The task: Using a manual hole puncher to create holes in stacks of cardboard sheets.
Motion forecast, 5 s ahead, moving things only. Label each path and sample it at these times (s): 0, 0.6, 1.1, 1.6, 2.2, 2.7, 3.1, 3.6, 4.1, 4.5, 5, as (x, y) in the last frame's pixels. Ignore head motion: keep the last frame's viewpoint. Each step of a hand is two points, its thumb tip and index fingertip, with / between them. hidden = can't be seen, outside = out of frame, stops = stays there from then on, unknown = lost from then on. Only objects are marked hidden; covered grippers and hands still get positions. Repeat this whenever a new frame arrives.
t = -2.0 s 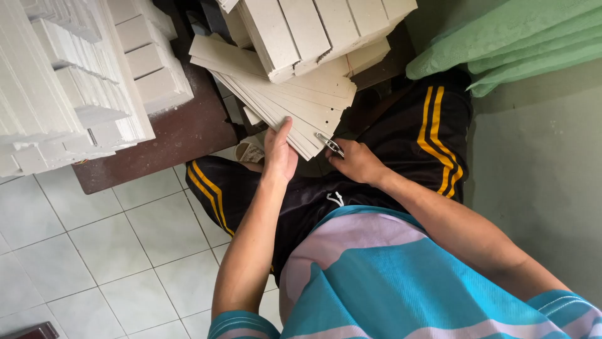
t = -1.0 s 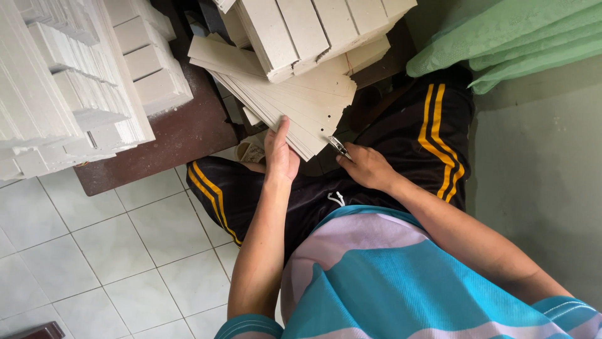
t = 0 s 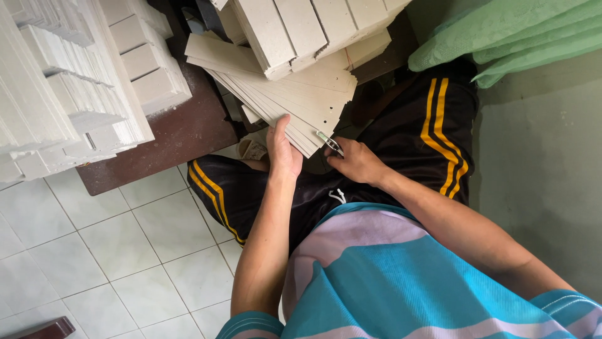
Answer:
right hand: (327, 159)/(329, 156) (339, 148)/(346, 143) (340, 152)/(352, 156) (336, 158)/(344, 162) (327, 159)/(329, 158) (330, 158)/(327, 155) (332, 151)/(336, 139) (331, 161)/(343, 167) (321, 165)/(328, 163) (330, 158)/(329, 156) (337, 147)/(339, 135)

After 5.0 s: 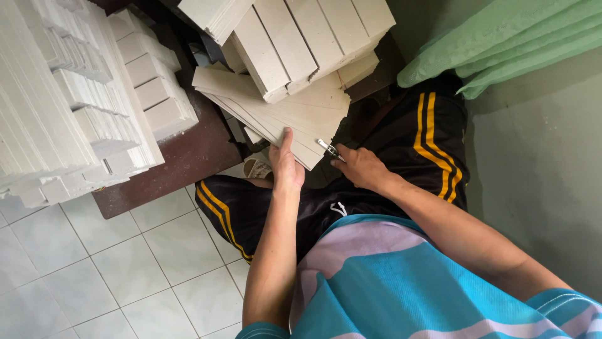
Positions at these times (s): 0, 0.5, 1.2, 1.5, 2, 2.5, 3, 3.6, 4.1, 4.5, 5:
metal hole puncher: (332, 150) (342, 155) (327, 161) (326, 160) (331, 155) (332, 154) (333, 154) (338, 157) (335, 161) (326, 162) (327, 159)
left hand: (292, 127)/(285, 126) (278, 132)/(282, 125) (284, 132)/(282, 131) (285, 131)/(283, 130) (290, 132)/(285, 131) (290, 132)/(286, 131) (291, 131)/(285, 128) (281, 135)/(281, 131) (284, 134)/(283, 133) (284, 133)/(282, 131) (287, 131)/(285, 128)
right hand: (335, 161)/(337, 149) (340, 166)/(347, 175) (323, 171)/(335, 176) (322, 175)/(328, 176) (330, 170)/(331, 167) (331, 168)/(330, 166) (333, 168)/(333, 158) (336, 169)/(347, 171) (335, 172)/(345, 175) (324, 171)/(335, 175) (324, 175)/(325, 172)

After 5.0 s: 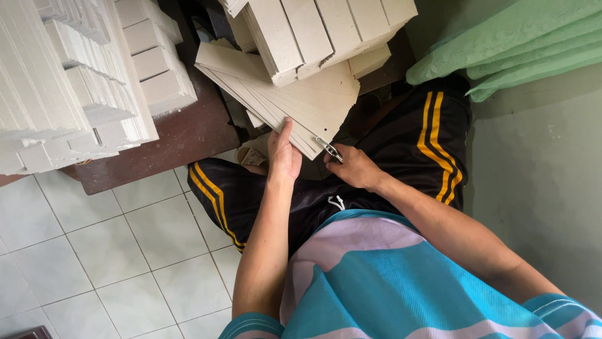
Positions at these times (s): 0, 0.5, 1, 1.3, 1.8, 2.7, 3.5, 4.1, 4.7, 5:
metal hole puncher: (330, 150) (333, 145) (343, 147) (342, 153) (334, 151) (327, 153) (333, 143) (333, 155) (327, 155) (329, 150)
right hand: (326, 165)/(327, 163) (334, 158)/(343, 155) (340, 157)/(345, 164) (342, 163)/(350, 170) (329, 162)/(340, 169) (325, 165)/(329, 166) (333, 157)/(340, 151) (331, 164)/(341, 171) (322, 169)/(322, 167) (326, 163)/(329, 159)

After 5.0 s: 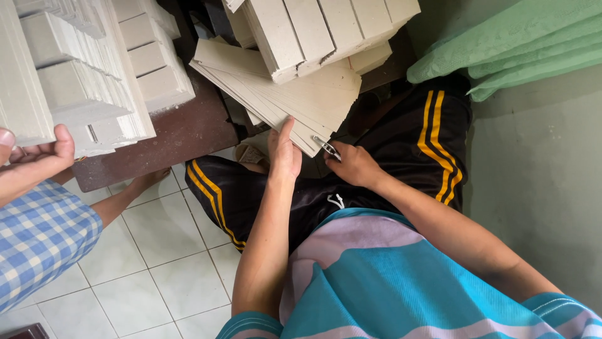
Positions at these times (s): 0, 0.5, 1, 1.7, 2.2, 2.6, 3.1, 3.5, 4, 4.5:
left hand: (293, 117)/(286, 114) (286, 112)/(284, 109) (280, 121)/(281, 119) (282, 120)/(281, 121) (284, 119)/(282, 120) (289, 119)/(285, 116) (291, 119)/(285, 117) (284, 120)/(286, 115) stops
right hand: (326, 162)/(329, 158) (342, 158)/(343, 154) (337, 161)/(347, 167) (337, 167)/(346, 170) (321, 169)/(328, 170) (324, 167)/(324, 164) (335, 157)/(337, 145) (338, 162)/(346, 166) (329, 162)/(341, 169) (320, 167)/(326, 165)

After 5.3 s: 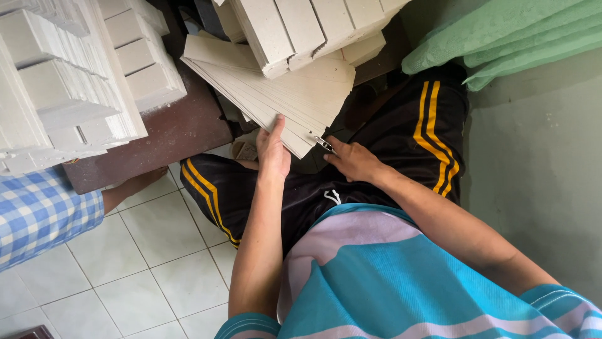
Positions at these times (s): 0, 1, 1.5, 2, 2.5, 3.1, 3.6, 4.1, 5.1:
metal hole puncher: (325, 144) (332, 153) (329, 156) (330, 149) (319, 149) (324, 144) (325, 141) (325, 148) (319, 144)
right hand: (327, 156)/(328, 144) (337, 162)/(341, 163) (330, 163)/(328, 158) (334, 159)/(343, 163) (321, 159)/(330, 164) (324, 156)/(326, 154) (329, 152)/(334, 150) (325, 160)/(338, 163) (340, 147)/(340, 155)

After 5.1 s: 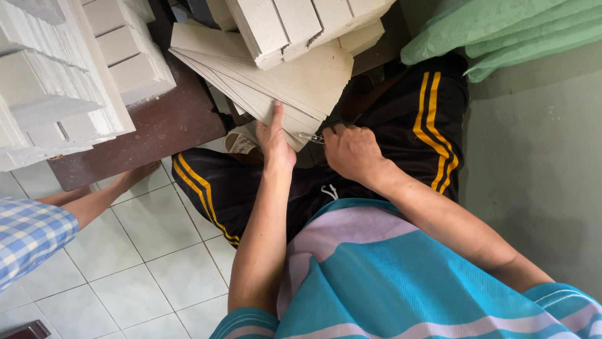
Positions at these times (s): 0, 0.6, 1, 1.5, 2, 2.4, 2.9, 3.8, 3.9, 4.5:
metal hole puncher: (315, 138) (316, 141) (317, 142) (319, 135) (329, 141) (338, 139) (335, 141) (331, 147) (329, 146) (325, 147)
left hand: (278, 103)/(272, 104) (278, 104)/(273, 106) (275, 102)/(272, 101) (275, 110)/(270, 106) (266, 104)/(266, 101) (263, 110)/(262, 106) (264, 111)/(267, 103) (269, 112)/(268, 105) stops
right hand: (338, 141)/(338, 149) (320, 149)/(330, 158) (314, 156)/(316, 155) (325, 146)/(332, 141) (333, 152)/(334, 151) (335, 149)/(338, 155) (329, 152)/(334, 152) (334, 156)/(346, 165) (331, 157)/(343, 164) (327, 158)/(338, 165)

